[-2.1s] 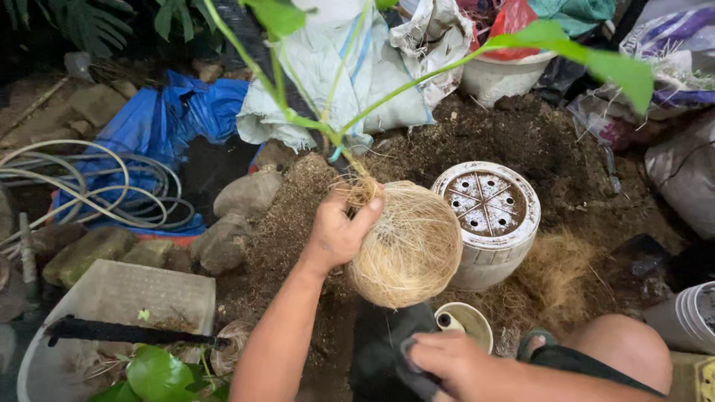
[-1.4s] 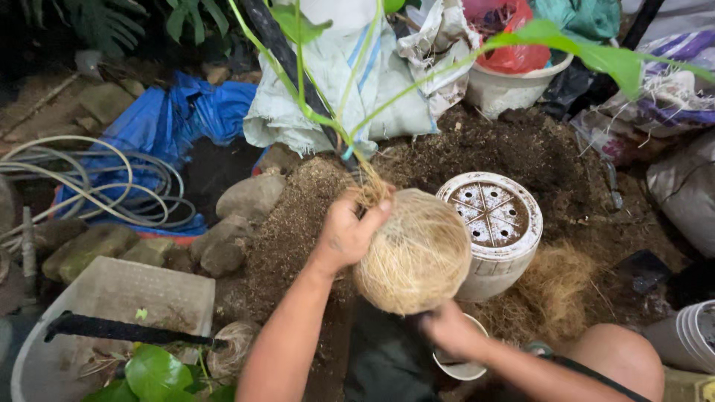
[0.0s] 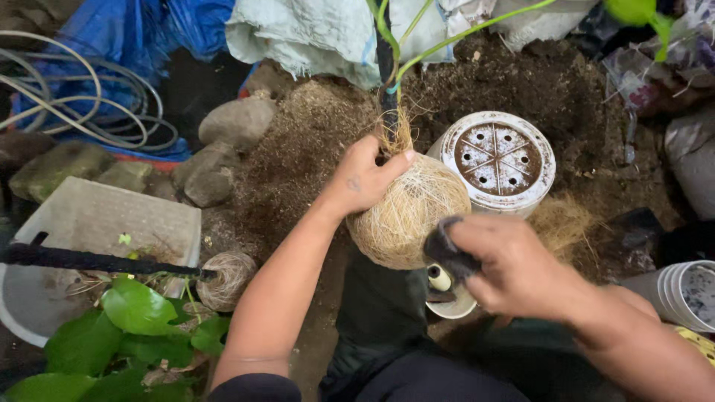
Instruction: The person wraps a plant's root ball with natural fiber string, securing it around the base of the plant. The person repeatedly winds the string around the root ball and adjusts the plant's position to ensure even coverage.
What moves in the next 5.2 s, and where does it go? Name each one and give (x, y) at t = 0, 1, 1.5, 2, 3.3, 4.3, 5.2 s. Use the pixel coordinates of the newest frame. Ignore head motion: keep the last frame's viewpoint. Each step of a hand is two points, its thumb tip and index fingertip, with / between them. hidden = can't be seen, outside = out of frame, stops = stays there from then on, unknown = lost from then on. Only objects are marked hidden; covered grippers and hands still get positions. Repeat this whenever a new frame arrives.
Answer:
leafy plant with fiber-wrapped root ball and black pole: (408, 210) (427, 175) (438, 201) (425, 183) (383, 213) (416, 221) (405, 161)
small dark gray cloth pad: (449, 249) (414, 304) (448, 111) (424, 274) (388, 207) (428, 138) (399, 322)
left hand: (411, 156)/(399, 149) (422, 122)/(416, 109) (439, 150)/(428, 131) (430, 131)/(411, 114) (373, 158)/(370, 147) (376, 162)/(393, 143) (370, 96)/(381, 92)
right hand: (459, 263)/(442, 250) (430, 314)/(431, 298) (444, 125)/(438, 123) (441, 283)/(439, 264) (404, 226)/(398, 205) (421, 141)/(417, 142) (418, 337)/(410, 318)

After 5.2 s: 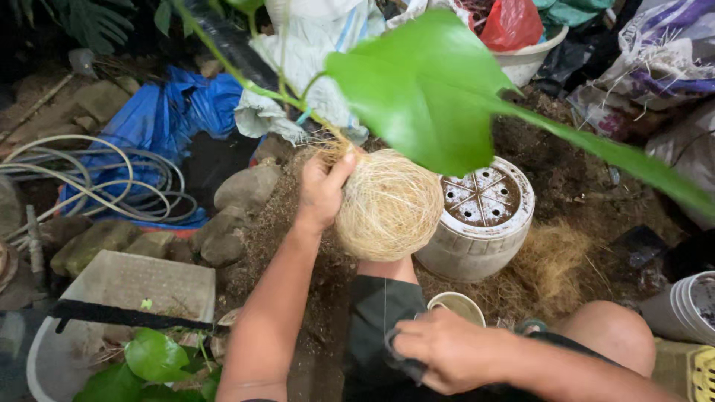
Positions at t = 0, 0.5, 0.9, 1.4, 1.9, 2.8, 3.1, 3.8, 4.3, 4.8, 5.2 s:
leafy plant with fiber-wrapped root ball and black pole: (388, 205) (396, 250) (390, 227) (397, 257) (393, 259) (408, 299) (416, 276) (416, 272) (400, 250) (392, 268) (385, 265)
small dark gray cloth pad: (403, 354) (402, 179) (423, 329) (422, 305) (422, 280) (406, 188) (406, 181) (407, 162) (450, 315) (406, 222) (398, 234)
left hand: (351, 158)/(360, 154) (349, 195)/(366, 183) (337, 178)/(359, 173) (337, 201)/(363, 188) (362, 206)/(381, 200) (374, 245)/(385, 235) (372, 227)/(386, 213) (390, 229)/(399, 218) (380, 207)/(389, 196) (381, 247)/(363, 207) (397, 277)/(361, 209)
right hand: (424, 367)/(413, 348) (399, 193)/(397, 189) (433, 340)/(426, 324) (396, 226)/(388, 218) (456, 306)/(446, 285) (403, 194)/(399, 194) (411, 250)/(411, 248) (402, 176)/(400, 174) (468, 336)/(456, 311) (410, 234)/(400, 222) (408, 248)/(402, 232)

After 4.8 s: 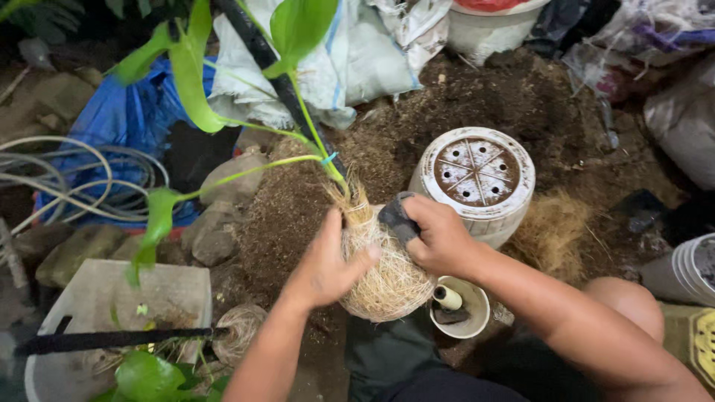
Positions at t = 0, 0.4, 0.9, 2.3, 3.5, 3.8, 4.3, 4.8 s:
leafy plant with fiber-wrapped root ball and black pole: (385, 268) (378, 265) (377, 261) (401, 268) (410, 270) (400, 242) (418, 285) (374, 220)
small dark gray cloth pad: (399, 218) (391, 231) (385, 226) (388, 192) (415, 308) (422, 340) (406, 180) (454, 294)
left hand: (373, 247)/(352, 203) (390, 279)/(350, 206) (397, 286)/(339, 209) (374, 235)/(372, 229) (378, 225)/(380, 218) (379, 200)/(377, 196) (383, 248)/(384, 238) (294, 159)/(314, 166)
right hand: (403, 230)/(391, 219) (402, 245)/(394, 229) (398, 244)/(390, 222) (384, 199)/(382, 201) (398, 226)/(397, 226) (439, 355)/(433, 341) (402, 192)/(395, 189) (458, 307)/(451, 288)

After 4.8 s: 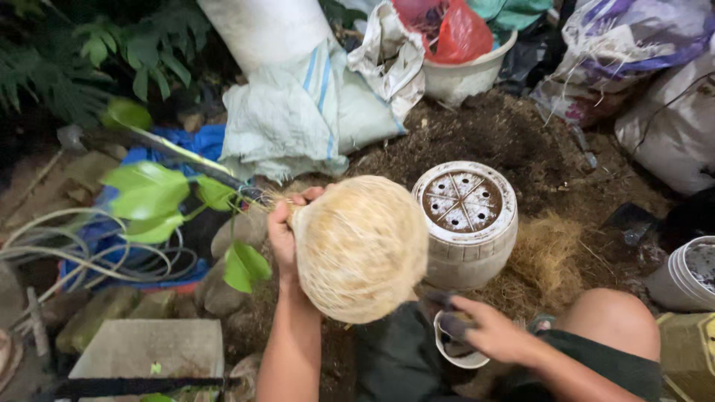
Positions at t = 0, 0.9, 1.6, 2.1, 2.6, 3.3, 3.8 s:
leafy plant with fiber-wrapped root ball and black pole: (360, 248) (516, 206) (502, 199) (540, 164) (558, 158) (542, 185) (501, 183)
small dark gray cloth pad: (451, 317) (603, 199) hidden hidden hidden hidden (572, 150)
left hand: (284, 201)/(301, 205) (529, 120)/(510, 119) (451, 148)/(476, 148) (449, 250)/(451, 222) (402, 260)/(400, 235) (394, 166)/(405, 174) (426, 172)/(461, 161)
right hand: (456, 328)/(448, 311) (619, 183)/(542, 175) (588, 160)/(540, 159) (601, 142)/(567, 132) (620, 139)/(590, 126) (601, 165)/(565, 154) (582, 140)/(524, 151)

